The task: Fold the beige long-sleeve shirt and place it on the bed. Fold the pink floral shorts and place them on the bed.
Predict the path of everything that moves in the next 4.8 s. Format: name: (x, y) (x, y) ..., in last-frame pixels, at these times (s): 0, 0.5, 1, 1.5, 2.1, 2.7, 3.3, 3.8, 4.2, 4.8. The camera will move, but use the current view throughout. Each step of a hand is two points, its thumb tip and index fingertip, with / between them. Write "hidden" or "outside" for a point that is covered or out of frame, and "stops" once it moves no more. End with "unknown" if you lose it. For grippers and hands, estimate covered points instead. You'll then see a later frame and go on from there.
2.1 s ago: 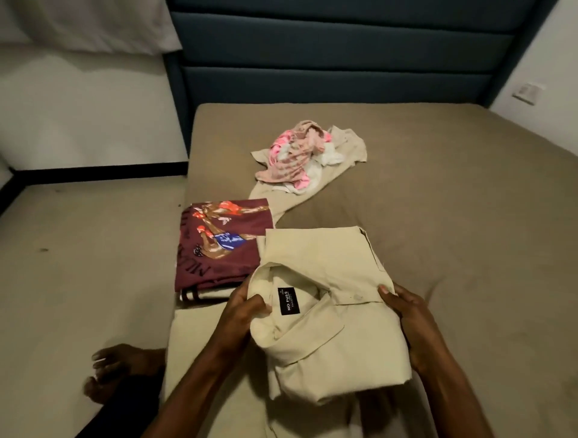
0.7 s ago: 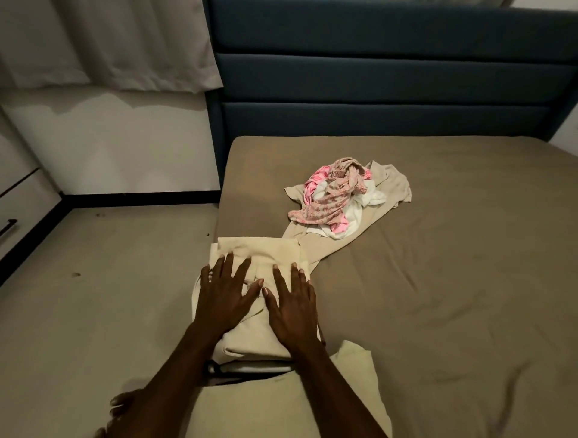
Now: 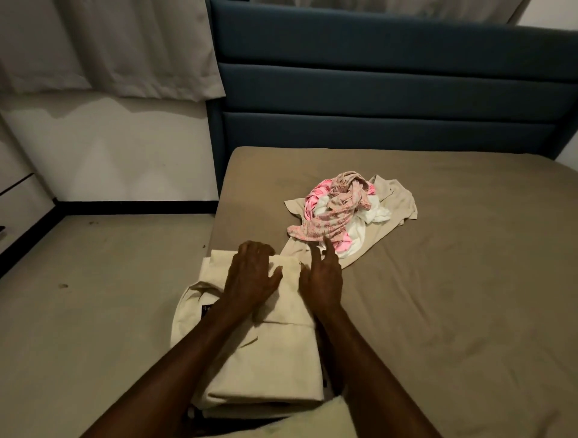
pink floral shorts: (338, 208) (349, 217) (458, 332) outside outside outside outside outside outside outside
left hand: (281, 266)/(270, 257) (305, 278)/(295, 252) (442, 389)/(423, 336) outside outside outside outside (516, 321)/(520, 307) outside outside
right hand: (303, 272)/(312, 246) (337, 266)/(346, 255) (448, 402)/(458, 376) outside outside outside outside outside outside outside

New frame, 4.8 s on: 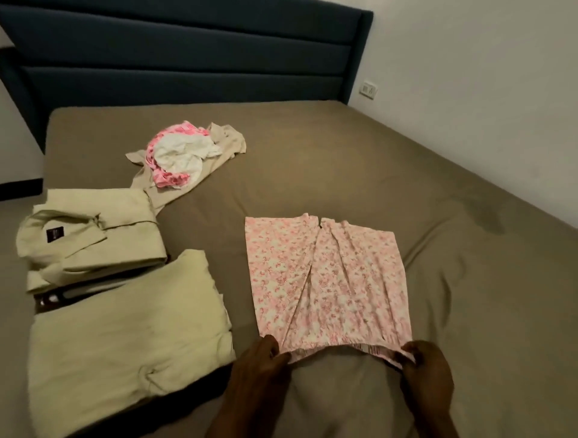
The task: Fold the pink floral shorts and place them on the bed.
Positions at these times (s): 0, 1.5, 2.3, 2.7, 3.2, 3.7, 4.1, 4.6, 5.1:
pink floral shorts: (327, 284) (351, 224) (346, 315) (344, 334) (346, 330) (336, 324) (332, 319) stops
left hand: (286, 370)/(285, 366) (292, 190)/(298, 188) (279, 372)/(284, 359) (272, 419)/(277, 396) (278, 330)/(270, 326) (268, 239)/(261, 254) (233, 242)/(237, 248) (227, 237)/(219, 242) (324, 239)/(315, 238)
right hand: (399, 363)/(403, 355) (428, 198)/(414, 193) (427, 391)/(412, 372) (425, 423)/(415, 400) (424, 319)/(424, 312) (404, 268)/(407, 272) (408, 271)/(413, 271) (418, 271)/(421, 271) (418, 271)/(419, 270)

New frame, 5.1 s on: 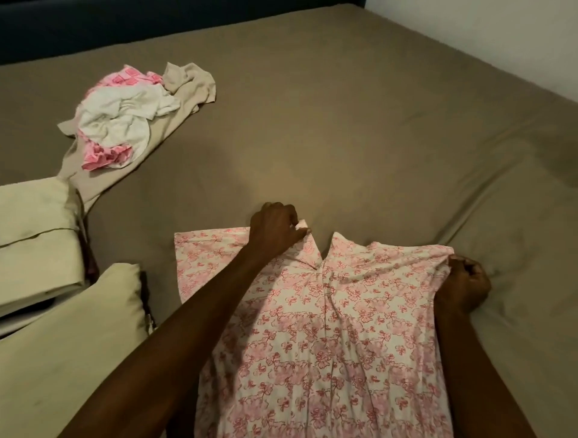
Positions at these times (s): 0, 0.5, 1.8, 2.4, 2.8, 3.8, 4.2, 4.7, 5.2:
pink floral shorts: (322, 336) (324, 328) (319, 338) (304, 371) (294, 379) (288, 398) (292, 412) (291, 419) (292, 417)
left hand: (308, 226)/(297, 224) (326, 209)/(314, 208) (241, 397)/(238, 382) outside outside outside outside outside outside
right hand: (450, 260)/(452, 261) (454, 258)/(452, 260) (440, 264)/(453, 259) (468, 403)/(468, 404) (459, 411)/(458, 430) outside outside outside outside

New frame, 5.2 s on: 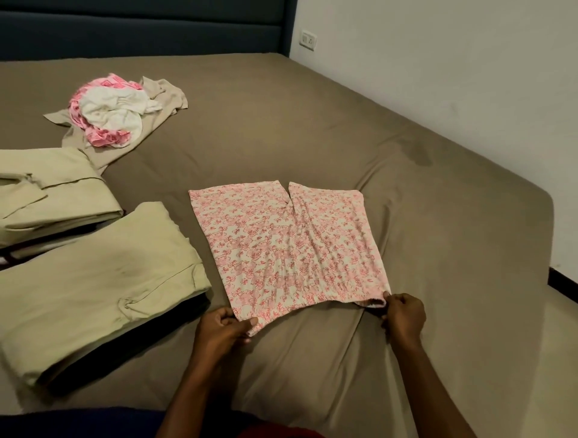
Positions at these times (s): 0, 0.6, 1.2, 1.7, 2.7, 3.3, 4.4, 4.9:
pink floral shorts: (293, 248) (292, 248) (290, 247) (292, 249) (294, 233) (338, 230) (346, 242) (340, 254)
left hand: (257, 323)/(247, 316) (253, 308)/(248, 312) (256, 310)/(243, 307) (247, 308)/(243, 312) (258, 303)/(241, 290) (392, 271)/(367, 245) (322, 295)/(319, 285) (322, 312)/(323, 301)
right hand: (388, 297)/(385, 306) (380, 261)/(379, 267) (357, 266)/(368, 264) (197, 231)/(204, 224) (216, 182)/(219, 186) (361, 178)/(358, 178) (372, 279)/(377, 292) (367, 306)/(375, 310)

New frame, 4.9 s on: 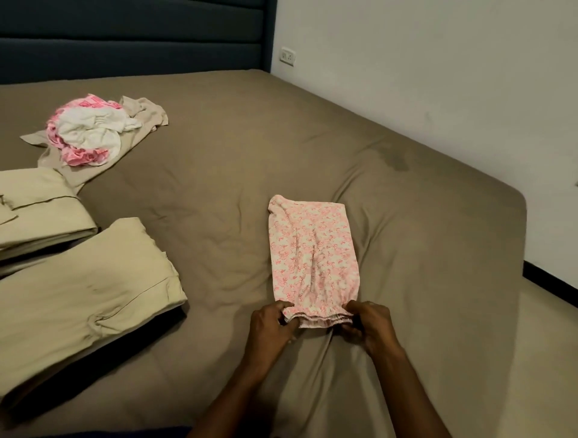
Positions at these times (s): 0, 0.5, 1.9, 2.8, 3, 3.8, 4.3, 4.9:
pink floral shorts: (313, 260) (316, 287) (313, 246) (297, 283) stops
left hand: (298, 318)/(298, 307) (283, 364)/(293, 348) (293, 247)/(279, 247) (237, 331)/(220, 318) (245, 333)/(232, 327) (228, 322)/(226, 321) (214, 314)/(213, 313) (247, 327)/(250, 301)
right hand: (343, 310)/(351, 313) (349, 354)/(356, 351) (339, 238)/(349, 256) (358, 319)/(366, 306) (357, 325)/(360, 314) (362, 321)/(362, 317) (370, 320)/(370, 318) (342, 329)/(342, 306)

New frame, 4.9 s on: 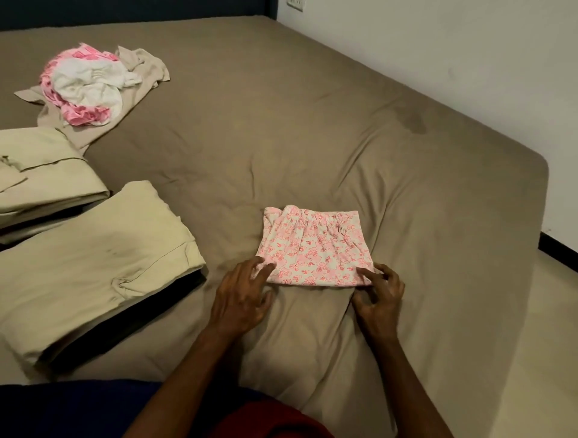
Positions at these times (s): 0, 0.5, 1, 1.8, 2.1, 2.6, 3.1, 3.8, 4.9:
pink floral shorts: (314, 248) (316, 237) (316, 244) (292, 246) (290, 248) (295, 248) (293, 249) (293, 248) (298, 249)
left hand: (267, 290)/(268, 265) (262, 248)/(269, 238) (246, 188)/(240, 180) (257, 256)/(251, 263) (243, 269)/(242, 275) (253, 268)/(250, 270) (244, 272)/(243, 275) (284, 252)/(276, 228) (253, 237)/(248, 247)
right hand: (358, 293)/(360, 271) (375, 255)/(371, 248) (359, 191)/(355, 191) (318, 275)/(328, 246) (317, 269)/(313, 251) (262, 231)/(254, 223) (240, 241)/(232, 237) (307, 238)/(316, 214) (322, 236)/(321, 239)

